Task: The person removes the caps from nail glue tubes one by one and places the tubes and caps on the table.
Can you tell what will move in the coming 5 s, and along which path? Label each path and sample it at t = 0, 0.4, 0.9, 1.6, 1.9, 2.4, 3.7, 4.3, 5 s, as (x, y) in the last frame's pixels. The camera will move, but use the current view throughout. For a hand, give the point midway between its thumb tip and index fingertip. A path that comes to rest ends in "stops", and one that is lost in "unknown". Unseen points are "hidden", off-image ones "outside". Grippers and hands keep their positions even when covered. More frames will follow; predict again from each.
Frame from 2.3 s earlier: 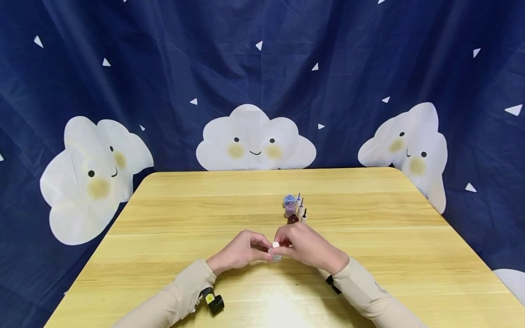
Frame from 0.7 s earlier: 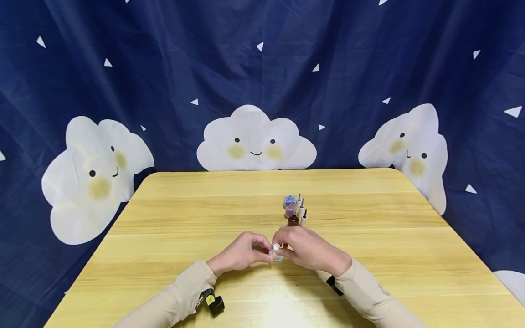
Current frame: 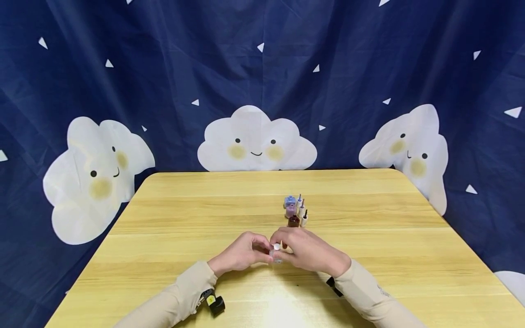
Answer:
white cap with brush: (277, 247) (277, 247) (277, 248) (277, 248) (277, 248) (277, 248) (277, 247) (280, 246) (288, 246)
right hand: (271, 253) (272, 252) (273, 253) (272, 253) (273, 254) (273, 253) (271, 251) (275, 253) (290, 249)

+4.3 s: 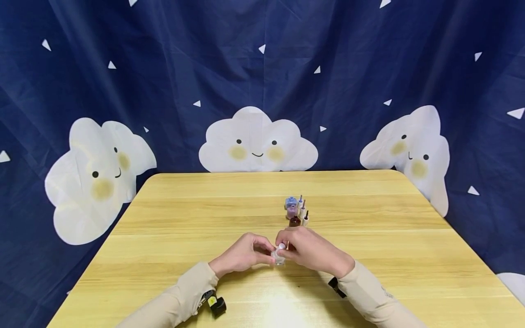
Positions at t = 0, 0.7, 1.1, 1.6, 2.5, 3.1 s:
small clear nail glue bottle: (279, 259) (278, 257) (279, 258) (279, 257) (292, 227) (297, 233)
white cap with brush: (281, 247) (289, 247) (293, 244) (297, 236) (309, 217) (311, 229)
left hand: (275, 262) (275, 261) (275, 261) (276, 260) (291, 228) (294, 234)
right hand: (276, 254) (291, 250) (295, 247) (298, 238) (309, 221) (309, 233)

